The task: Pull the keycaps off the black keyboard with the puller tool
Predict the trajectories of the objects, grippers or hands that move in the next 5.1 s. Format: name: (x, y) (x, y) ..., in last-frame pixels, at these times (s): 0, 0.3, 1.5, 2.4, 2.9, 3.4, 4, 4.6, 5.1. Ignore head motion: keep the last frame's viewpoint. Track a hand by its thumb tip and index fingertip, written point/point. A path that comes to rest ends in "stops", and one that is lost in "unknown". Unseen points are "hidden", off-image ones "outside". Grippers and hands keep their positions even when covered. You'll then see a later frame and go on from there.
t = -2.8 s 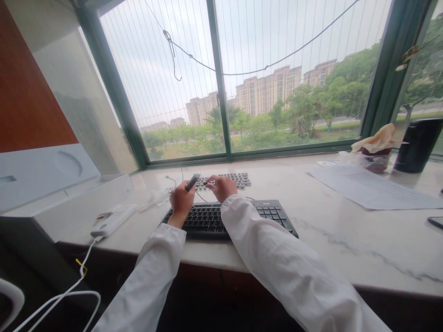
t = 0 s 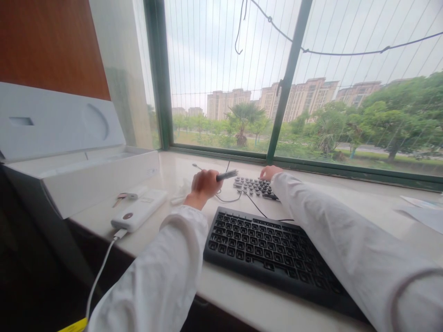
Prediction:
dark grey keycap puller tool: (225, 176) (225, 176) (223, 175) (218, 165) (245, 179) (242, 178) (241, 173) (245, 178) (241, 179)
left hand: (221, 178)/(217, 183) (220, 177)/(216, 183) (220, 176)/(218, 182) (232, 168)/(230, 174) (255, 171)/(263, 188) (256, 173)/(258, 192) (260, 175)/(256, 185) (263, 185)/(258, 192) (259, 185)/(255, 192)
right hand: (260, 179)/(261, 177) (260, 180)/(261, 178) (258, 183)/(259, 183) (272, 209)/(271, 212) (261, 217)/(263, 207) (264, 214)/(267, 216) (256, 222)/(261, 223) (257, 219)/(257, 219) (254, 219)/(252, 218)

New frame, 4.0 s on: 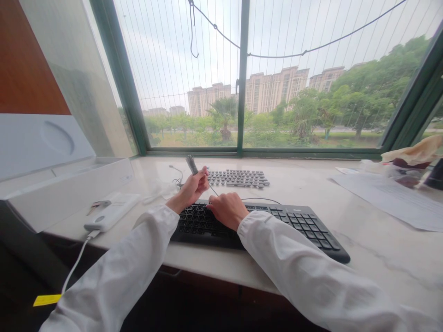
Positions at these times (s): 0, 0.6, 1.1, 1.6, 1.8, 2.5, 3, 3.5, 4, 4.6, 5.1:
left hand: (208, 168)/(207, 176) (214, 175)/(212, 182) (212, 176)/(210, 182) (210, 178)/(208, 182) (210, 179)/(208, 183) (206, 179)/(197, 185) (205, 179)/(197, 186) (205, 177)/(197, 185) (207, 178)/(199, 186) stops

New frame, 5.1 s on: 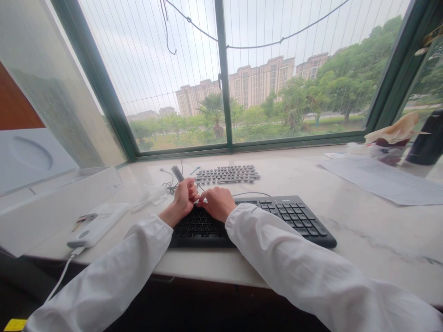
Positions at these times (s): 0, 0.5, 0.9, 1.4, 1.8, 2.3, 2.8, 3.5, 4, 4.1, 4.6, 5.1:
dark grey keycap puller tool: (179, 175) (181, 175) (182, 175) (183, 175) (181, 173) (181, 175) (179, 174) (188, 181) (194, 183) (194, 184) stops
left hand: (196, 179)/(186, 187) (197, 178)/(189, 187) (198, 178)/(190, 188) (199, 178)/(191, 189) (197, 177)/(189, 186) (197, 178)/(189, 186) (195, 177)/(187, 185) (197, 179)/(192, 182) (206, 186)/(206, 178) (206, 186)/(206, 180) (204, 183)/(202, 181) (203, 184)/(202, 184)
right hand: (198, 203)/(201, 202) (198, 204)/(201, 203) (198, 204)/(200, 203) (198, 204)/(201, 203) (198, 204)/(202, 204) (199, 200)/(203, 205) (201, 197)/(207, 201) (202, 182)/(205, 192) (208, 177)/(208, 187) (208, 178)/(207, 188) (205, 184)/(208, 184) (208, 185)/(209, 183)

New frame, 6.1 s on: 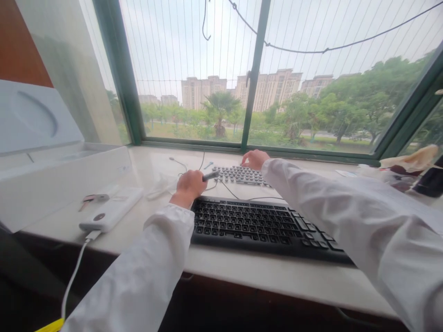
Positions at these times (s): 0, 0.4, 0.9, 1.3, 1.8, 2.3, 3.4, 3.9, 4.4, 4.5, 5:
dark grey keycap puller tool: (209, 176) (210, 176) (211, 176) (211, 176) (211, 176) (211, 176) (210, 175) (205, 167) (197, 163) (196, 163) (207, 163)
left hand: (205, 180)/(201, 183) (204, 179)/(201, 182) (205, 179)/(203, 181) (206, 179)/(203, 182) (205, 179)/(203, 182) (205, 179)/(202, 181) (204, 178)/(202, 181) (203, 169)/(204, 175) (197, 165)/(196, 166) (196, 165)/(197, 165) (204, 169)/(206, 166)
right hand: (242, 166)/(244, 164) (229, 164)/(231, 162) (231, 167)/(232, 165) (231, 167)/(232, 164) (235, 168)/(235, 165) (231, 166)/(232, 163) (228, 164)/(229, 163) (221, 193)/(222, 192) (234, 193)/(236, 193) (234, 192)/(236, 193) (234, 187)/(237, 187)

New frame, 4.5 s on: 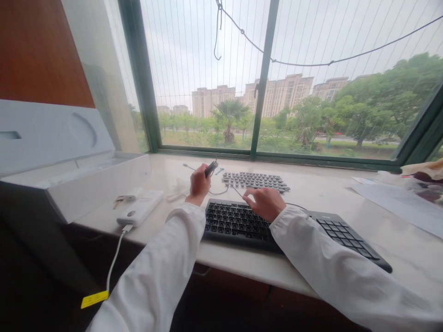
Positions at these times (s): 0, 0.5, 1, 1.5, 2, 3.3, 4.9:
dark grey keycap puller tool: (210, 169) (220, 169) (226, 177) (217, 171) (216, 175) (220, 171) (220, 173)
left hand: (210, 171)/(210, 171) (218, 174)/(219, 172) (222, 180)/(224, 179) (225, 172)/(220, 183) (227, 171)/(230, 182) (233, 170)/(230, 179) (231, 178)/(227, 185)
right hand: (245, 196)/(247, 197) (246, 191)/(248, 192) (244, 191)/(247, 190) (244, 195)/(246, 196) (235, 200)/(236, 195) (234, 204)/(233, 202) (234, 204)/(234, 203)

